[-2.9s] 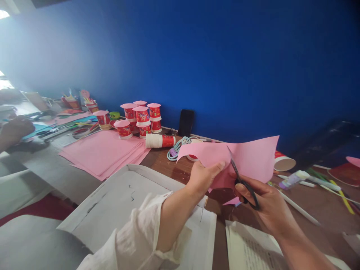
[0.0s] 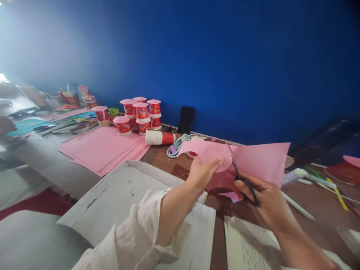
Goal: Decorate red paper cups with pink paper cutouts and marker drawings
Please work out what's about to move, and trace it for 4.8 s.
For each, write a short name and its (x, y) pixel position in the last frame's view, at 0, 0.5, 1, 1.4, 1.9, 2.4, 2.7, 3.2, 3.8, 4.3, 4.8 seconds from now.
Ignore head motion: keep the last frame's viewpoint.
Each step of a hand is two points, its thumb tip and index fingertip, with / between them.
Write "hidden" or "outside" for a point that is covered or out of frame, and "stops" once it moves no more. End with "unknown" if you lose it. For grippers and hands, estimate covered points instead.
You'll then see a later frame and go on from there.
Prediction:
right hand: (234, 178)/(229, 172) (236, 180)/(232, 174) (236, 180)/(232, 173) (236, 181)/(232, 174) (236, 181)/(232, 175) (237, 182)/(232, 174) (237, 183)/(232, 175) (238, 181)/(233, 175) (240, 181)/(234, 174) stops

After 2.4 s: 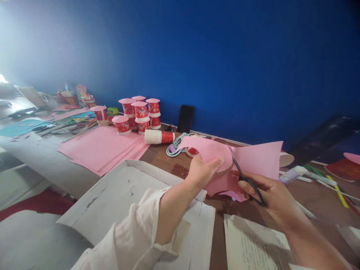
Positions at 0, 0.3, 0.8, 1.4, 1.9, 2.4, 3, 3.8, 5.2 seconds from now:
pink paper sheet: (237, 164) (237, 164) (238, 162) (242, 163) stops

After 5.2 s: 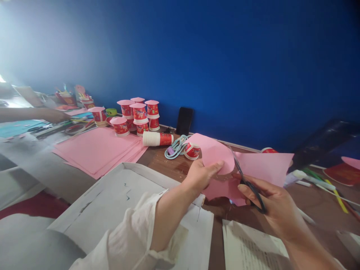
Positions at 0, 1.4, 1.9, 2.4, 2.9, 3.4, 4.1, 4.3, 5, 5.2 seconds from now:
black-handled scissors: (244, 182) (246, 182) (244, 182) (246, 180) (246, 181) (247, 181) (243, 180) (238, 181) (233, 182) (232, 181)
pink paper sheet: (243, 168) (243, 167) (242, 167) (244, 167) (245, 168) (245, 168) (241, 170) (238, 169) (235, 169) (234, 169)
left hand: (226, 160)/(223, 162) (222, 157)/(219, 160) (223, 156)/(220, 159) (225, 159)/(222, 161) (224, 159)/(221, 162) (223, 157)/(220, 161) (216, 153)/(212, 158) (217, 153)/(214, 158) (218, 157)/(212, 161) (218, 156)/(212, 160)
right hand: (237, 184)/(232, 178) (238, 185)/(235, 176) (238, 184)/(233, 176) (239, 182)/(235, 175) (240, 181)/(236, 175) (239, 183)/(236, 176) (235, 180)/(233, 174) (230, 182)/(227, 174) (226, 183)/(222, 176) (225, 182)/(222, 176)

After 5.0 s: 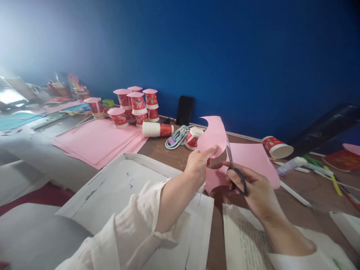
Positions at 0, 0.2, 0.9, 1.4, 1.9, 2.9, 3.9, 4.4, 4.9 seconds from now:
black-handled scissors: (233, 169) (233, 168) (234, 168) (234, 167) (233, 168) (239, 166) stops
pink paper sheet: (236, 157) (235, 156) (235, 156) (234, 156) (235, 155) (232, 156) (231, 153) stops
left hand: (219, 145)/(213, 150) (219, 144)/(213, 149) (219, 146)/(216, 146) (219, 145)/(216, 146) (219, 144)/(216, 147) (228, 149)/(222, 151) (226, 149)/(220, 151) (226, 147)/(216, 154) (222, 146)/(214, 154)
right hand: (227, 169)/(223, 163) (226, 169)/(222, 164) (227, 169)/(224, 163) (227, 169)/(224, 163) (227, 170)/(224, 164) (233, 168)/(229, 163) stops

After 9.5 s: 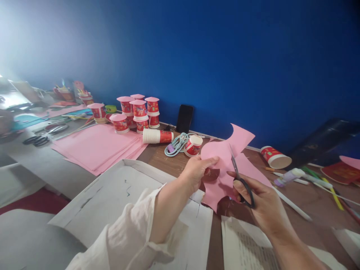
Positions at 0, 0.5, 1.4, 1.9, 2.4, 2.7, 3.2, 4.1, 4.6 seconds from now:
left hand: (221, 156)/(213, 162) (219, 153)/(211, 160) (216, 152)/(211, 158) (215, 150)/(211, 154) (219, 156)/(214, 161) (219, 156)/(215, 159) (218, 155)/(214, 159) (218, 154)/(214, 157) unknown

